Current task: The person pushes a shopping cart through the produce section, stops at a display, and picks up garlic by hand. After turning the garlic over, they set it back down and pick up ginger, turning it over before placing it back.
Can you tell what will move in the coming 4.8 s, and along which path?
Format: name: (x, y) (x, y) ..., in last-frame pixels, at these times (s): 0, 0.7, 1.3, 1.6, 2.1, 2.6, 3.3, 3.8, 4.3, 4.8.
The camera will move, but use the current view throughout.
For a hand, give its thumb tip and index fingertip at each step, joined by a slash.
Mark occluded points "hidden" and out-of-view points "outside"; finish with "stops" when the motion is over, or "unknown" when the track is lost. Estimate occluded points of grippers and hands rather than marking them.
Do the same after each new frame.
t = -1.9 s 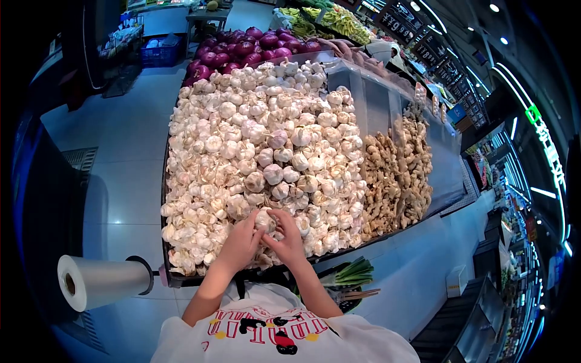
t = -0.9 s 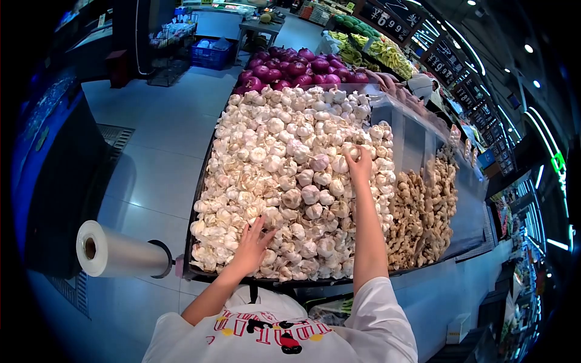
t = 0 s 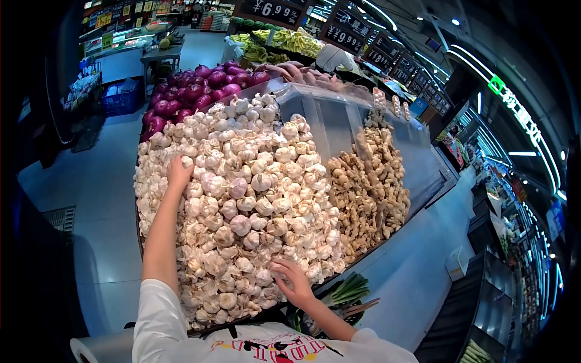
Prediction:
white garlic bulb: (185, 162) (222, 187) (267, 272) (273, 283) (269, 294) (267, 294) (269, 290) (268, 289) (267, 292) (270, 305)
left hand: (193, 166)/(182, 155) (231, 193)/(223, 175) (272, 283)/(264, 258) (273, 299)/(271, 277) (269, 306)/(267, 293) (265, 305)/(263, 279) (266, 302)/(264, 277) (255, 304)/(259, 296) (256, 303)/(259, 295) (267, 320)/(269, 290)
right hand: (277, 278)/(274, 268) (273, 281)/(274, 263) (270, 292)/(274, 263) (272, 302)/(279, 269) (270, 314)/(271, 278) (268, 311)/(269, 279) (269, 308)/(269, 274) (267, 307)/(268, 273) (266, 308)/(268, 275) (280, 314)/(271, 280)

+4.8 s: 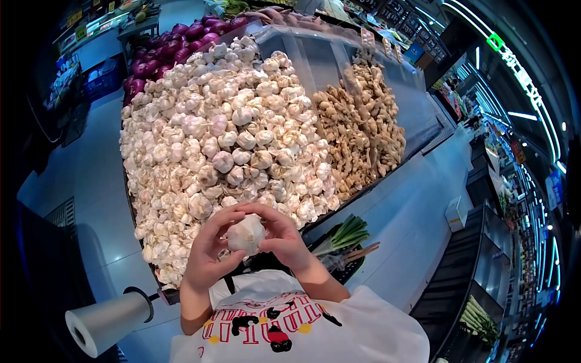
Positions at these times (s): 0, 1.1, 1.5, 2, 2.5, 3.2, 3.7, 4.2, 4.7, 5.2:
white garlic bulb: (246, 235) (236, 223) (236, 215) (224, 218) (198, 195) (182, 190) hidden hidden hidden hidden
black shopping basket cart with green handle: (336, 256) (336, 256) (336, 256) (336, 256) (336, 256) (336, 256) (337, 261) (337, 259) (348, 258) (378, 244)
left hand: (242, 253)/(241, 215) (238, 239)/(238, 225) (226, 239)/(212, 206) (229, 238)/(215, 204) (201, 204)/(191, 185) (191, 203)/(182, 183) (225, 223)/(223, 205) (233, 226)/(233, 209) (230, 226)/(231, 206) (254, 225)/(245, 206)
right hand: (256, 245)/(245, 205) (249, 229)/(235, 203) (241, 238)/(239, 193) (239, 231)/(223, 215) (229, 227)/(224, 201) (290, 254)/(290, 238) (294, 286)/(299, 283) (307, 294)/(308, 297) (326, 299)/(324, 298) (336, 277)/(334, 282)

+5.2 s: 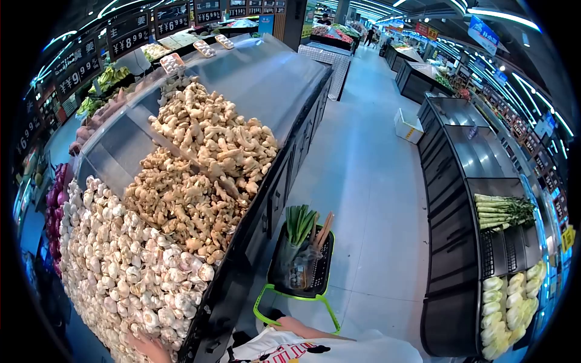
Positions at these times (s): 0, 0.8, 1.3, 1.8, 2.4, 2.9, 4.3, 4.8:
black shopping basket cart with green handle: (301, 261) (303, 218) (299, 196) (301, 168) (303, 159) stops
small knobby ginger piece: hidden hidden hidden hidden hidden (188, 193) (222, 139) (221, 141)
left hand: (152, 339)/(137, 329) (254, 314)/(253, 308) (224, 245)/(218, 234) (204, 197)/(190, 185) (203, 190)/(190, 174) (201, 194)/(187, 187) (225, 155)/(219, 134) (217, 150)/(214, 136)
right hand: (271, 327)/(278, 328) (278, 278)/(290, 281) (292, 230)/(298, 235) (289, 202)/(295, 206) (293, 190)/(298, 193) (268, 154)/(270, 158) (229, 139)/(215, 135) (226, 138)/(212, 138)

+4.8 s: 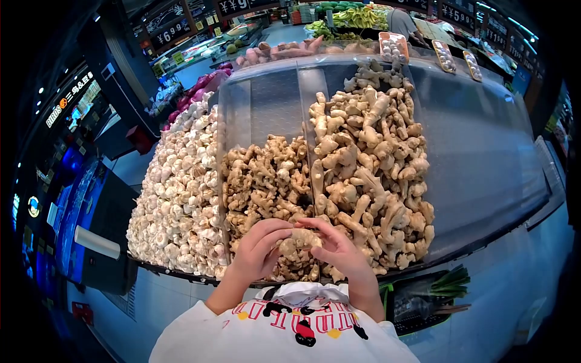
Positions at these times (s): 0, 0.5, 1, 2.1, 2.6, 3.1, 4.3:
small knobby ginger piece: (300, 243) (301, 230) (301, 235) (294, 235) (264, 207) (278, 211) hidden
left hand: (284, 247)/(291, 232) (289, 241)/(288, 220) (289, 261)/(289, 231) (280, 246)/(278, 229) (249, 207)/(250, 205) (272, 211)/(270, 209) (234, 178)/(229, 171)
right hand: (307, 249)/(301, 221) (312, 242)/(311, 221) (317, 235)/(312, 223) (309, 247)/(309, 224) (305, 226)/(303, 214) (314, 223)/(311, 215) (278, 244)/(275, 227)

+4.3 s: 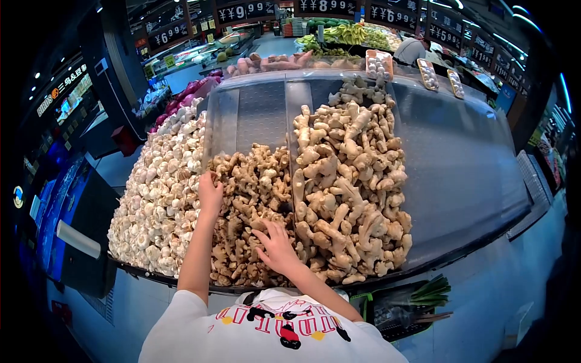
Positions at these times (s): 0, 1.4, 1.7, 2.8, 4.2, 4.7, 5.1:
long knobby ginger piece: (216, 177) (279, 218) (283, 216) (269, 214) (270, 229) (265, 224) (270, 222)
left hand: (218, 182)/(214, 176) (250, 227)/(251, 214) (263, 239)/(260, 221) (236, 227)/(239, 212) (245, 236)/(246, 222) (243, 234)/(238, 213) (250, 232)/(246, 213)
right hand: (259, 247)/(256, 231) (299, 225)/(300, 206) (304, 222)/(308, 203) (294, 220)/(296, 205) (301, 209)/(289, 218) (284, 233)/(286, 214) (283, 230)/(287, 213)

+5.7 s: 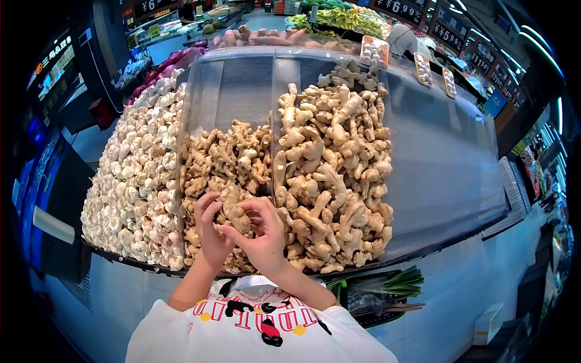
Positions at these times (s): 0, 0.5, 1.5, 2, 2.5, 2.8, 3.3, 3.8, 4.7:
long knobby ginger piece: (234, 211) (211, 195) (213, 210) (192, 167) hidden hidden hidden hidden hidden
large branched ginger piece: (333, 177) (333, 177) (333, 177) (333, 177) (331, 178) (329, 178) (303, 182) (264, 186) (229, 192)
left hand: (238, 220)/(221, 202) (208, 204)/(198, 188) (212, 205)/(210, 197) (195, 171)/(185, 160) (245, 227)/(246, 214) (268, 247)/(275, 234) (295, 202)/(291, 180) (267, 210)/(255, 190) (231, 212)/(216, 188)
right hand: (226, 226)/(240, 208) (239, 218)/(242, 194) (223, 240)/(228, 219) (237, 235)/(238, 214) (329, 190)/(333, 181) (339, 191)/(347, 186) (323, 203)/(331, 190) (281, 218)/(281, 207) (254, 227)/(253, 220)

